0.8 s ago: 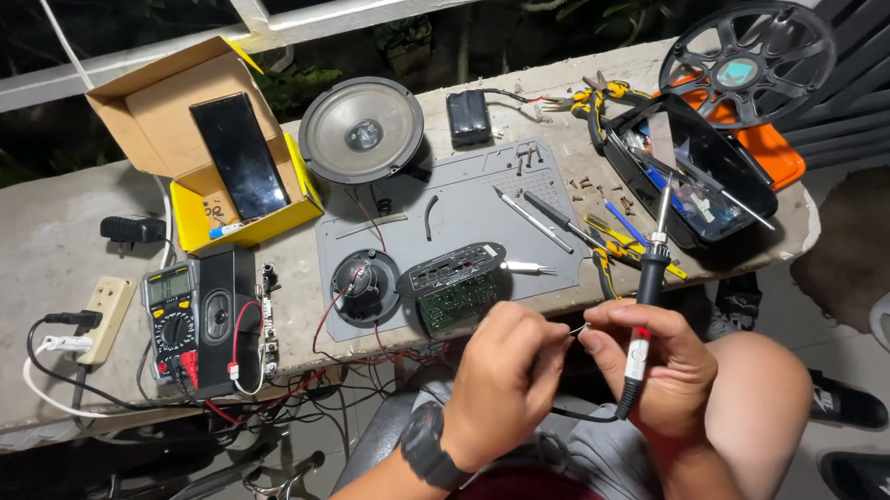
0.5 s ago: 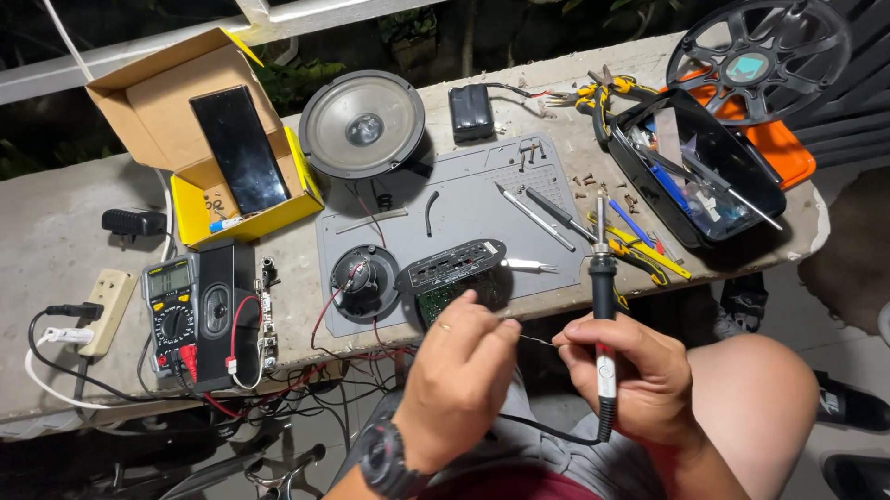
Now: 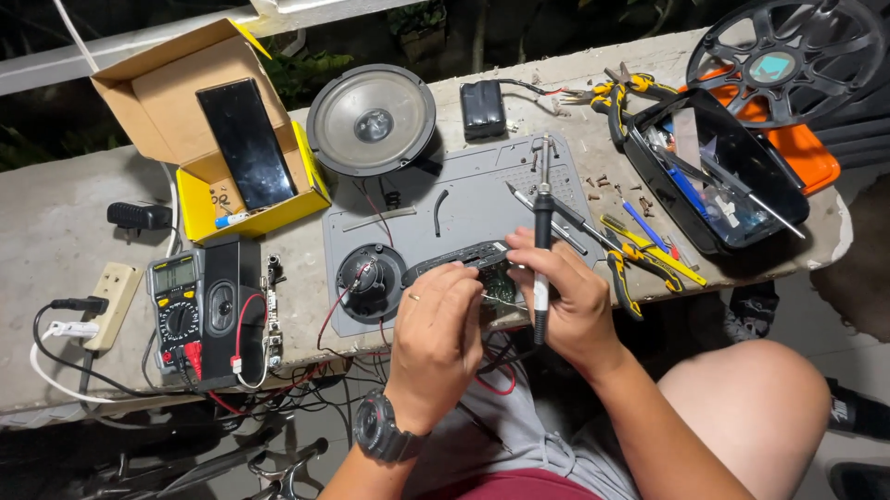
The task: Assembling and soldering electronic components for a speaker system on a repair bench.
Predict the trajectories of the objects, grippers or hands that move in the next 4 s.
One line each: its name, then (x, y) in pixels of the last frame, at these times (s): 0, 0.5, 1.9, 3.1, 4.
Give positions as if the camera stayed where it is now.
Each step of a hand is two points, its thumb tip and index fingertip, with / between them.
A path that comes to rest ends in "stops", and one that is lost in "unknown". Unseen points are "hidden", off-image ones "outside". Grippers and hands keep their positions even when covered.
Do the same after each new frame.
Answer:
soldering iron with black and white handle: (542, 232) (526, 188) (638, 277) (587, 223) (584, 224)
green circuit board with black faceplate: (477, 272) (444, 245) (463, 215) (442, 211) (444, 212)
short thin solder wire: (501, 301) (447, 263) hidden hidden hidden
left hand: (474, 297)/(480, 287) (427, 260)/(430, 240) (442, 225)/(440, 236) stops
right hand: (516, 272)/(509, 257) (498, 224)/(496, 216) (668, 298)/(660, 269) (609, 190)/(585, 212) (606, 190)/(585, 212)

